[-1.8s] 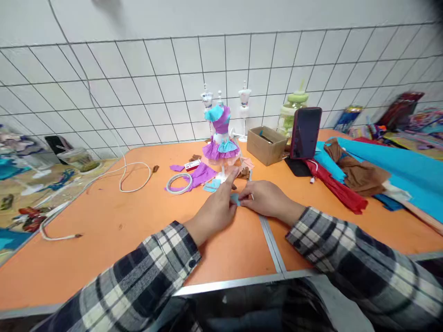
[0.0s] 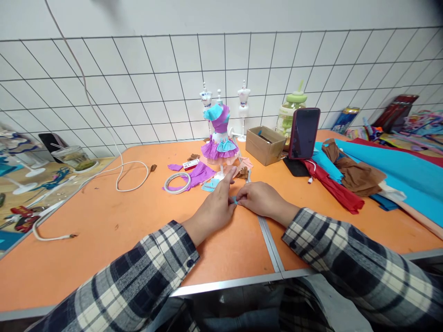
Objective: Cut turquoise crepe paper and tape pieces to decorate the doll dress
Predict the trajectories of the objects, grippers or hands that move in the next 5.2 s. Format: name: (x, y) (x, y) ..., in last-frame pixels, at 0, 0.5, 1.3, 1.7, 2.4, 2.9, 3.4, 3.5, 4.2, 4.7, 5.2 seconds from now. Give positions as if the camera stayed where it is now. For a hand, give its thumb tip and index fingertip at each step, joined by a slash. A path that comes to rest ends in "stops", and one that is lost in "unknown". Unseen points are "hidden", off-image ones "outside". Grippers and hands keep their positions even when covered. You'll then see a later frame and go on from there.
small pleated turquoise crepe paper piece: (234, 200) (236, 201) (237, 202) (239, 203) (235, 203) (237, 204) (233, 200) (232, 201) (231, 194) (230, 186) (230, 186)
left hand: (233, 204)/(234, 169) (234, 204)/(234, 170) (231, 204)/(233, 168) (231, 204)/(233, 168) (233, 203)/(236, 171) (232, 204)/(236, 173) (237, 201)/(225, 165) (238, 202)/(226, 166) (228, 194)/(220, 165) (230, 185)/(215, 170) (231, 186)/(218, 171)
right hand: (240, 201)/(237, 202) (240, 201)/(236, 201) (240, 195)/(235, 192) (243, 194)/(240, 196) (239, 201)/(239, 205) (242, 202)/(239, 205) (241, 198)/(241, 199) (239, 198)/(240, 198) (242, 190)/(238, 190) stops

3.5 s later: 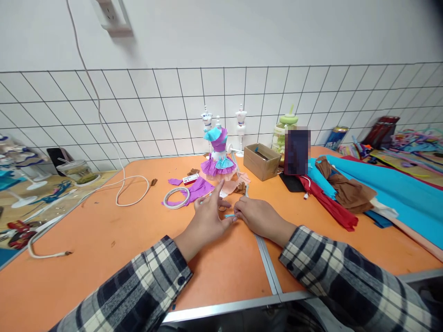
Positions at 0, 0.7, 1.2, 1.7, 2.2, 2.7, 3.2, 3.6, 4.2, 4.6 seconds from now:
small pleated turquoise crepe paper piece: (230, 217) (230, 210) (229, 202) (228, 202) (229, 203) (232, 208) stops
left hand: (236, 218)/(225, 182) (226, 210)/(219, 180) (229, 201)/(214, 185) (229, 202)/(217, 187) (230, 203)/(216, 192) (230, 209)/(223, 199) (228, 210)/(220, 207) (227, 204)/(213, 203) (234, 208)/(218, 197) (230, 208)/(223, 203)
right hand: (238, 214)/(238, 214) (240, 206)/(236, 205) (236, 205)/(234, 206) (237, 206)/(233, 206) (237, 208)/(237, 210) (238, 204)/(235, 205) (233, 206)/(233, 210) (231, 203)/(229, 207) (236, 207)/(231, 206) (232, 206)/(235, 206)

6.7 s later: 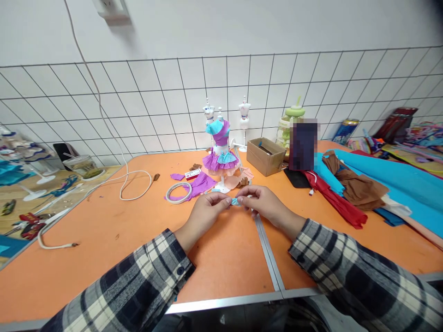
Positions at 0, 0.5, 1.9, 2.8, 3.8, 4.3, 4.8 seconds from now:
left hand: (233, 200)/(232, 204) (234, 200)/(232, 204) (232, 196)/(235, 200) (236, 201)/(237, 201) (236, 201)/(237, 203) (235, 199)/(234, 192) (239, 203)/(228, 183)
right hand: (238, 199)/(237, 201) (238, 201)/(236, 200) (241, 191)/(236, 186) (240, 194)/(234, 189) (238, 197)/(240, 197) (238, 201)/(236, 191) (235, 199)/(236, 197)

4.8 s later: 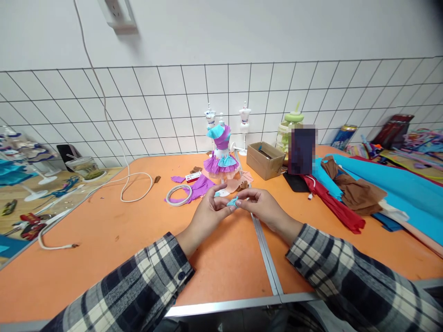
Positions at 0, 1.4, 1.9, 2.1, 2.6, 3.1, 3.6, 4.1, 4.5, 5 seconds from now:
small pleated turquoise crepe paper piece: (233, 202) (228, 158) (225, 160) stops
left hand: (238, 205)/(228, 186) (226, 153)/(225, 147) (224, 152)/(220, 140) (225, 152)/(219, 141) (224, 153)/(222, 142) (225, 153)/(220, 140) (224, 153)/(218, 141) (222, 151)/(219, 142) (219, 145)/(215, 135) (183, 189)/(182, 187)
right hand: (235, 202)/(236, 200) (232, 158)/(234, 159) (230, 160)/(231, 161) (229, 159)/(230, 161) (228, 159)/(232, 160) (229, 157)/(231, 157) (231, 160)/(226, 159) (236, 164)/(227, 156) (237, 168)/(237, 157) (229, 201)/(223, 200)

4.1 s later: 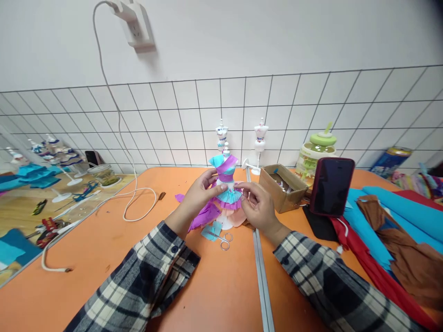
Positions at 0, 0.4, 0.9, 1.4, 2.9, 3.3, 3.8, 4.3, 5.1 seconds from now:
white tape roll: (172, 213) (172, 213) (179, 224) (180, 219) (150, 216) (150, 216) (150, 216) (167, 224) (214, 244)
small metal scissors: (223, 240) (223, 240) (225, 245) (225, 241) (217, 246) (218, 246) (217, 251) (225, 258) (242, 248)
small red and white box: hidden hidden (198, 197) (198, 197) (197, 197) (198, 192) (203, 216) stops
left hand: (230, 185)/(229, 171) (226, 181)/(224, 164) (186, 216)/(185, 213) (183, 222)/(185, 223) (195, 203)/(201, 195) (195, 199)/(199, 194) (194, 216)/(204, 213) unknown
right hand: (246, 199)/(236, 189) (248, 203)/(248, 190) (233, 244)/(227, 240) (232, 248)/(230, 245) (225, 252)/(218, 246) (225, 254)/(220, 252) (223, 258)/(218, 258) (227, 275)/(224, 267) (221, 266)/(231, 256)

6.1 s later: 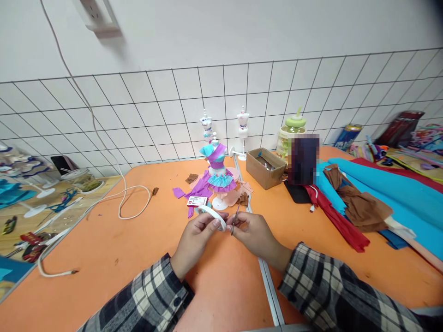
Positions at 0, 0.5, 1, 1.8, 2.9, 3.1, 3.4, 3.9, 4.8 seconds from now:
white tape roll: (213, 216) (211, 215) (213, 218) (210, 215) (201, 214) (205, 214) (208, 215) (206, 215) (206, 208)
small metal scissors: (235, 220) (235, 219) (233, 222) (234, 228) (232, 241) (228, 252) (229, 254) (231, 247) (244, 226)
left hand: (222, 220)/(226, 217) (218, 219)/(223, 215) (220, 218)/(224, 215) (221, 226)/(220, 231) (201, 211)/(207, 218) (206, 215)/(212, 221) (211, 218)/(215, 224) (208, 216)/(213, 220) (219, 221)/(218, 223)
right hand: (229, 228)/(227, 228) (228, 227)/(226, 226) (229, 228)/(226, 228) (233, 239)/(233, 240) (226, 252)/(222, 251) (224, 269)/(221, 270) (224, 270)/(222, 272) (227, 262)/(226, 263) (234, 233)/(236, 232)

